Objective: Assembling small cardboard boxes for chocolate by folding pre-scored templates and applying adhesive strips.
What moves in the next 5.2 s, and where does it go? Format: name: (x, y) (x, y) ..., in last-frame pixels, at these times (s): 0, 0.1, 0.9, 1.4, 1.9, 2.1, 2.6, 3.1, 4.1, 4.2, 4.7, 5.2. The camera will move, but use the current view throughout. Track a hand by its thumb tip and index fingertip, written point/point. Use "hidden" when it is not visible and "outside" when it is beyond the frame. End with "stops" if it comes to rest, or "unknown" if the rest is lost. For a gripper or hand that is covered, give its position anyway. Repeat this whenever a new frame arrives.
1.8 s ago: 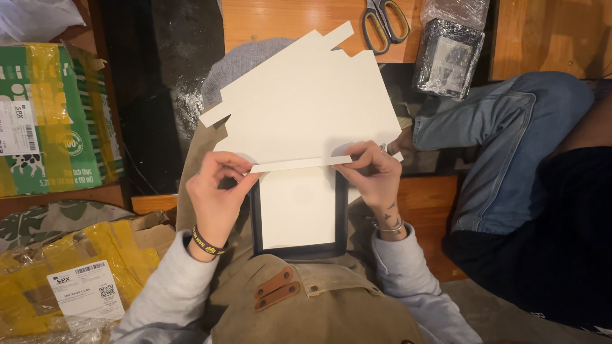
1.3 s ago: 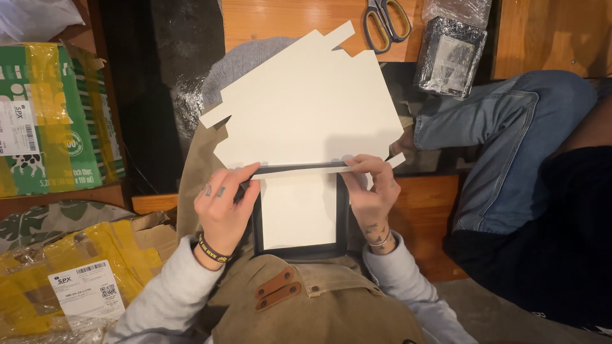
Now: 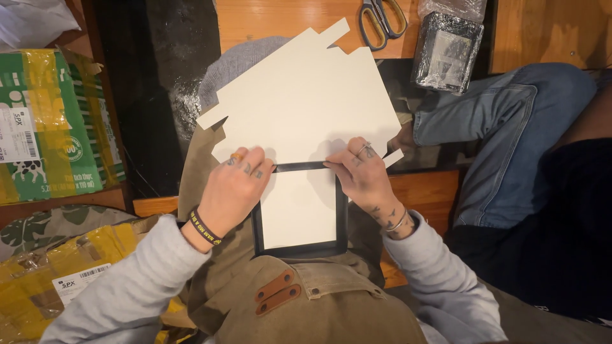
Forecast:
black chocolate box lid with gold lettering: (299, 209) (299, 208) (303, 176) (302, 176) (304, 176) (303, 175) (303, 174) (303, 174) (305, 173) (306, 173) (307, 174) (289, 173)
left hand: (269, 163)/(263, 167) (282, 160)/(273, 162) (293, 134)/(289, 124) (281, 126)/(282, 129) (282, 127)/(283, 128) (282, 127)/(282, 130) (281, 126)/(285, 128) (274, 125)/(287, 125) (273, 124)/(290, 117) (271, 125)/(291, 118) (292, 140)/(294, 117) (264, 141)/(262, 106)
right hand: (330, 158)/(331, 159) (327, 157)/(329, 159) (311, 125)/(326, 133) (305, 119)/(317, 121) (308, 124)/(308, 118) (311, 121)/(308, 122) (310, 125)/(302, 124) (313, 119)/(312, 119) (310, 115)/(311, 125) (310, 113)/(313, 124) (313, 115)/(310, 108) (342, 127)/(340, 118)

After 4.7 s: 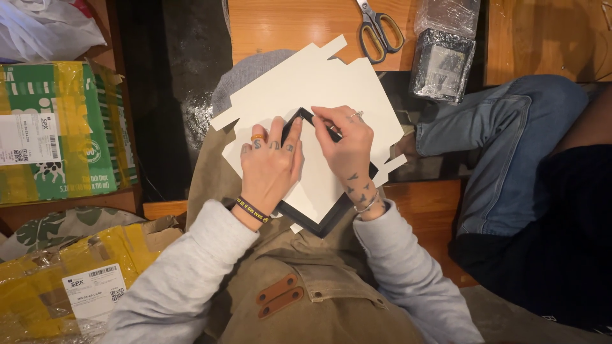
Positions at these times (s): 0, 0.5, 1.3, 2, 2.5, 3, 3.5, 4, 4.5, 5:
black chocolate box lid with gold lettering: (310, 173) (294, 172) (296, 186) (297, 186) (297, 187) (296, 186) (296, 186) (296, 187) (299, 187) (302, 186)
left hand: (297, 141)/(299, 120) (270, 141)/(270, 107) (294, 141)/(288, 137) (291, 134)/(291, 133) (286, 137)/(296, 130) (291, 132)/(291, 131) (288, 126)/(285, 134) (289, 130)/(289, 134) (302, 150)/(299, 130) (296, 129)/(295, 123)
right hand: (317, 118)/(314, 111) (343, 131)/(342, 122) (303, 137)/(303, 133) (310, 132)/(310, 132) (308, 132)/(309, 134) (310, 129)/(309, 133) (311, 132)/(308, 141) (307, 148)/(301, 131) (321, 161)/(312, 149) (318, 139)/(322, 138)

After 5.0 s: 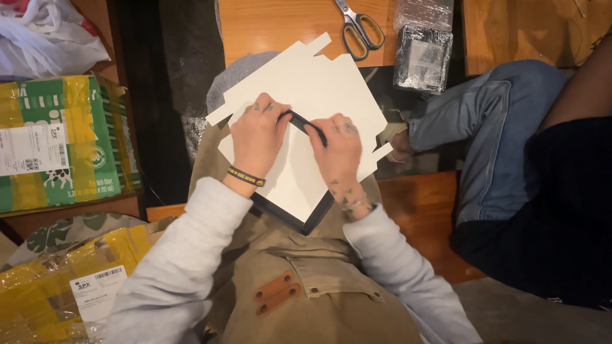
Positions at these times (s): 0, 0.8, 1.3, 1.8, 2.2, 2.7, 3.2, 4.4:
black chocolate box lid with gold lettering: (295, 172) (308, 166) (305, 161) (281, 109) (278, 137) (292, 129) stops
left hand: (286, 117)/(285, 111) (251, 115)/(255, 99) (233, 119)/(237, 106) (233, 123)/(222, 94) (239, 136)/(225, 97) (267, 156)/(265, 136) (297, 175)/(295, 174) (273, 179)/(267, 177)
right hand: (308, 127)/(312, 125) (370, 119)/(375, 99) (374, 104)/(364, 92) (273, 196)/(255, 194) (357, 99)/(357, 60) (364, 98)/(378, 58) (304, 180)/(301, 174) (305, 175)/(307, 169)

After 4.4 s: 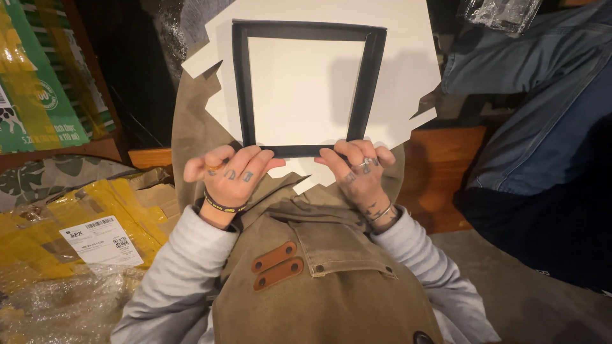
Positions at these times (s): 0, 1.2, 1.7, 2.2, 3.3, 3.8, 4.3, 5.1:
black chocolate box lid with gold lettering: (304, 90) (303, 94) (318, 55) (332, 66) (451, 60) (340, 92) (325, 92) (325, 91)
black box base with white interior: outside outside outside outside outside (256, 106) hidden hidden
left hand: (276, 160)/(268, 155) (281, 157)/(267, 155) (202, 125)/(169, 37) (250, 111)/(219, 39) outside (217, 144)/(230, 91) (239, 142)/(238, 98) (252, 146)/(255, 112)
right hand: (318, 158)/(320, 151) (316, 157)/(327, 157) (441, 115)/(403, 128) (427, 76)/(410, 35) (554, 93)/(526, 60) (417, 100)/(417, 62) (398, 87)/(396, 50) (374, 104)/(394, 69)

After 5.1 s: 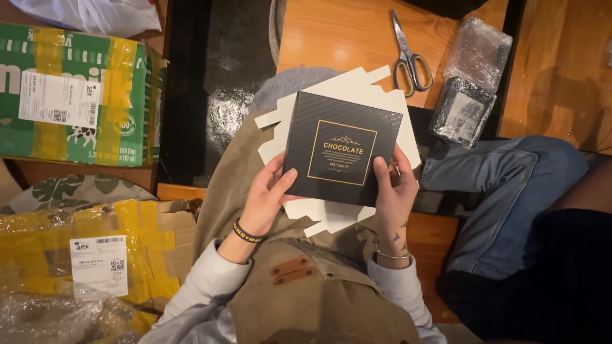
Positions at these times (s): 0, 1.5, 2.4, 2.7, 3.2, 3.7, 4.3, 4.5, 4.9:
black chocolate box lid with gold lettering: (342, 151) (357, 164) (364, 107) (376, 99) (406, 95) outside outside outside outside
left hand: (293, 171)/(296, 152) (287, 183)/(285, 151) (286, 153)/(275, 118) (287, 148)/(282, 123) (289, 146)/(283, 119) (277, 157)/(286, 129) (261, 146)/(243, 122) (275, 158)/(239, 126) (263, 155)/(239, 125)
right hand: (378, 158)/(391, 140) (408, 171)/(413, 151) (383, 161)/(378, 148) (356, 182)/(383, 157) (378, 170)/(401, 154) outside (440, 131)/(441, 123) (447, 133)/(458, 121) outside

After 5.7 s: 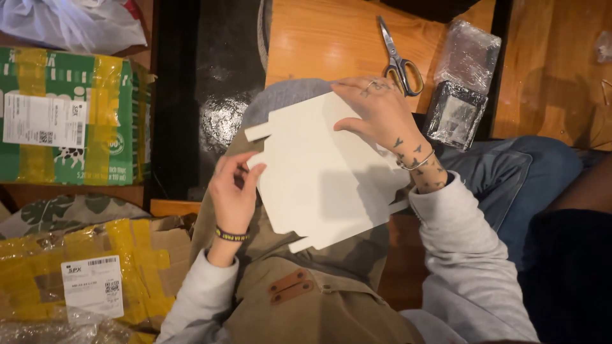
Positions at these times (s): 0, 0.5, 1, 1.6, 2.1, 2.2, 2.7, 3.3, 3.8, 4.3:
white die-cut cardboard template with black reverse: (325, 170) (317, 189) (318, 199) (319, 201) (323, 202) (322, 199) (322, 185) (326, 182) stops
left hand: (261, 163)/(253, 155) (284, 143)/(264, 103) (315, 143)/(311, 147) (319, 179)/(309, 152) (309, 166)/(311, 146) (309, 151)/(314, 144) (318, 126)/(321, 123) (315, 157)/(313, 123) (326, 139)/(324, 136) (325, 123)/(315, 128)
right hand: (330, 127)/(332, 89) (352, 140)/(367, 132) (353, 144)/(344, 143) (337, 182)/(354, 154) (351, 172)/(354, 159) (347, 158)/(349, 153) (344, 127)/(346, 127) (342, 156)/(367, 130) (341, 143)/(346, 141) (337, 124)/(350, 132)

